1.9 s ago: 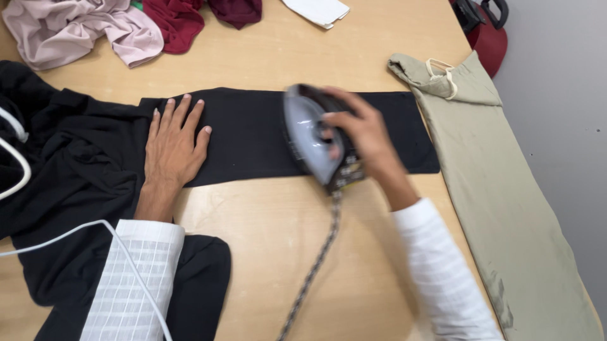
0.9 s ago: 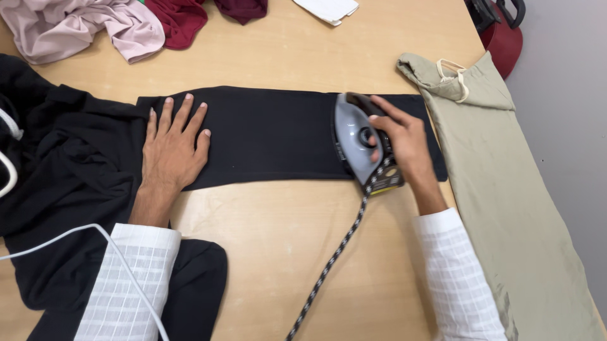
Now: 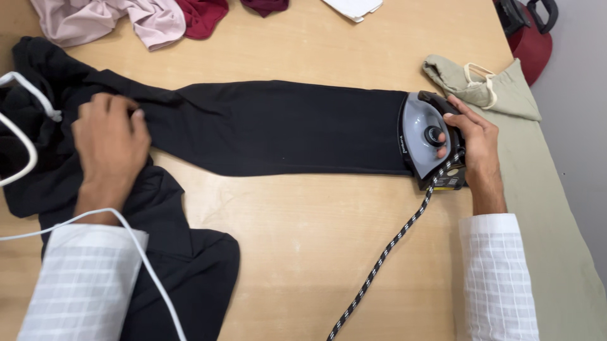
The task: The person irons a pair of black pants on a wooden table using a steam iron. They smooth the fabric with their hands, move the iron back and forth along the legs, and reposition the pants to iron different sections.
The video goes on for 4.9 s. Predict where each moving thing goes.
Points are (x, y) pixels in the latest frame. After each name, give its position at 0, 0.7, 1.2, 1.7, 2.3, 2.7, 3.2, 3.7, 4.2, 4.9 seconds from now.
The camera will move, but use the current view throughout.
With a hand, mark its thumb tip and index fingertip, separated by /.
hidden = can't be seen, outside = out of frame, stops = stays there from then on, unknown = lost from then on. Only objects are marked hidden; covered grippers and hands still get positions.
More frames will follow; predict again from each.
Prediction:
black and grey steam iron: (432, 140) (432, 140) (431, 138) (432, 136) (417, 140) (230, 137) (292, 126) (325, 129) (308, 129) (311, 131)
black pants: (156, 128) (167, 146) (151, 138) (146, 129) (135, 142) (135, 142) (135, 142) (124, 151) (198, 163) (164, 149)
left hand: (140, 112)/(131, 108) (163, 123)/(166, 105) (146, 105)/(151, 91) (137, 60)/(131, 44) (184, 129)/(166, 95) (166, 124)/(160, 89) (166, 125)/(164, 94) (197, 129)/(186, 96) (263, 139)/(255, 108) (114, 122)/(108, 115)
right hand: (450, 117)/(448, 96) (449, 119)/(446, 97) (446, 117)/(444, 96) (447, 116)/(446, 95) (427, 118)/(428, 94) (222, 114)/(218, 81) (291, 101)/(286, 74) (328, 105)/(324, 80) (315, 104)/(312, 76) (310, 107)/(306, 80)

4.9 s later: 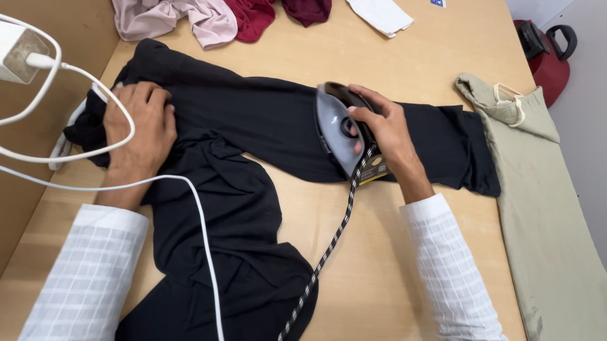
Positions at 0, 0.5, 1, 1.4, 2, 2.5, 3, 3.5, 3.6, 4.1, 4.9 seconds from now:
black and grey steam iron: (349, 132) (206, 105) (253, 98) (303, 113) (331, 119) (204, 167) (69, 260) (97, 265) stops
black pants: (213, 137) (219, 142) (219, 142) (219, 142) (219, 142) (219, 142) (219, 142) (256, 139) (257, 137) (277, 172) (296, 147)
left hand: (169, 111)/(164, 104) (168, 122)/(152, 83) (174, 123)/(162, 86) (175, 125)/(163, 89) (175, 124)/(160, 88) (186, 147)/(177, 117) (69, 329)/(59, 291) (239, 331)/(221, 281) (248, 315)/(230, 264) (262, 334)/(262, 287) (222, 144)/(182, 114)
right hand: (351, 109)/(347, 86) (219, 82)/(192, 64) (262, 84)/(242, 63) (311, 99)/(292, 80) (329, 97)/(316, 75) (241, 110)/(222, 77) (60, 225)/(82, 182) (328, 121)/(342, 99) (366, 126)/(390, 106) (286, 225)/(296, 170) (319, 186)/(344, 138)

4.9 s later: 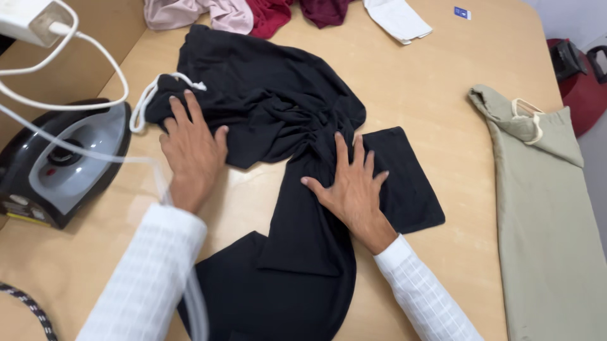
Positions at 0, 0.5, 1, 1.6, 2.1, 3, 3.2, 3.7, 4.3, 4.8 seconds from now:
black pants: (294, 137) (258, 164) (325, 137) (339, 109) (358, 99) (345, 73) (350, 68) (327, 73) (330, 55) (320, 77)
left hand: (223, 127)/(187, 95) (152, 69)/(156, 79) unknown
right hand: (311, 176)/(341, 131) (339, 265)/(320, 230) (376, 161)/(390, 143) (337, 181)/(340, 180) (432, 196)/(463, 184) (353, 215)/(361, 183) (378, 259)/(365, 242) (389, 186)/(384, 175) (348, 126)/(363, 101) (361, 165)/(379, 137)

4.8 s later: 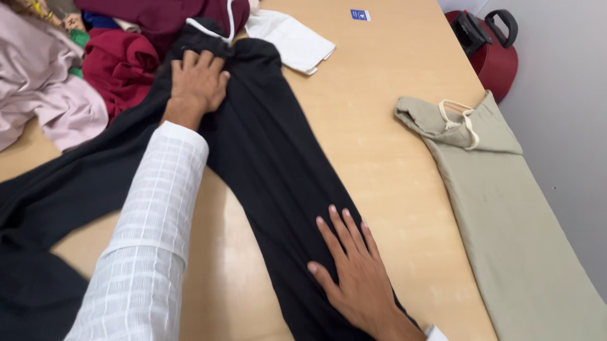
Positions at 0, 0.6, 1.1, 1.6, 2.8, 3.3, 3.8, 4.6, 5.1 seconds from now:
black and grey steam iron: outside outside outside outside outside outside outside (258, 300) (312, 231)
black pants: (237, 142) (220, 127) (215, 115) (246, 171) (250, 188) (250, 188) (229, 193) (205, 321) (205, 321)
left hand: (229, 76)/(224, 61) (207, 73)/(205, 52) (192, 56)/(188, 46) (240, 121)/(235, 105) (97, 266)/(76, 232) outside outside (189, 303)/(187, 280) (248, 222)/(248, 196)
right hand: (312, 266)/(322, 221) (242, 83)/(247, 63) (248, 56)/(254, 46) (270, 122)/(276, 101) outside outside outside/(85, 338) (228, 327)/(244, 317) (307, 227)/(313, 209)

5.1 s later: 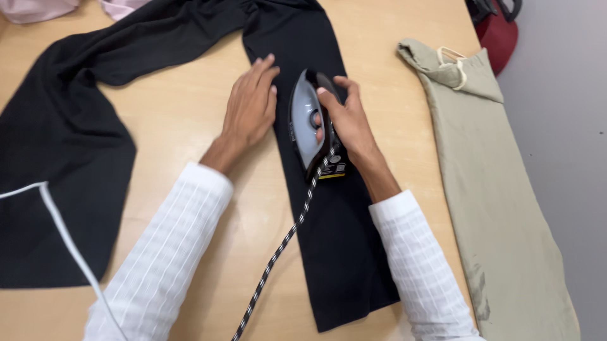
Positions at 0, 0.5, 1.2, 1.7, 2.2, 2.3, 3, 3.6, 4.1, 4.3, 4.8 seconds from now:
black and grey steam iron: (317, 125) (343, 149) (346, 212) (375, 291) (391, 304) (400, 278) (347, 128) (326, 113) (348, 109) (347, 109) (297, 59)
left hand: (272, 92)/(274, 73) (281, 89)/(284, 69) (289, 110)/(291, 92) (291, 109)/(293, 92) (305, 116)/(315, 99) (342, 151)/(353, 130) (292, 164)/(289, 165) (256, 112)/(246, 85) (261, 85)/(248, 69) (265, 61)/(250, 33) (253, 53)/(249, 29)
right hand: (324, 85)/(327, 84) (338, 127)/(329, 108) (356, 218)/(335, 195) (411, 314)/(369, 293) (426, 321)/(386, 295) (437, 296)/(401, 265) (359, 110)/(349, 89) (327, 83)/(326, 67) (352, 79)/(349, 65) (352, 78)/(349, 66) (295, 44)/(299, 28)

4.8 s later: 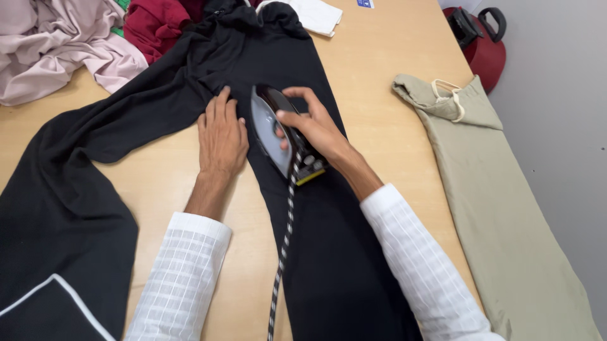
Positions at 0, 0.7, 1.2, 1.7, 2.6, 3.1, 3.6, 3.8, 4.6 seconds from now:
black and grey steam iron: (285, 133) (325, 112) (274, 87) (313, 65) (291, 148) (335, 134) (335, 130) (337, 134) (344, 183)
left hand: (241, 121)/(235, 99) (239, 109)/(235, 103) (245, 100)/(236, 76) (245, 101)/(236, 75) (244, 142)/(239, 116) (239, 136)/(232, 107) (277, 159)/(270, 133) (272, 161)/(265, 133) (263, 156)/(258, 129)
right hand: (283, 117)/(285, 97) (330, 84)/(330, 76) (277, 59)/(275, 49) (316, 32)/(318, 26) (296, 117)/(293, 102) (343, 106)/(340, 93) (343, 101)/(341, 90) (342, 105)/(339, 94) (352, 160)/(346, 138)

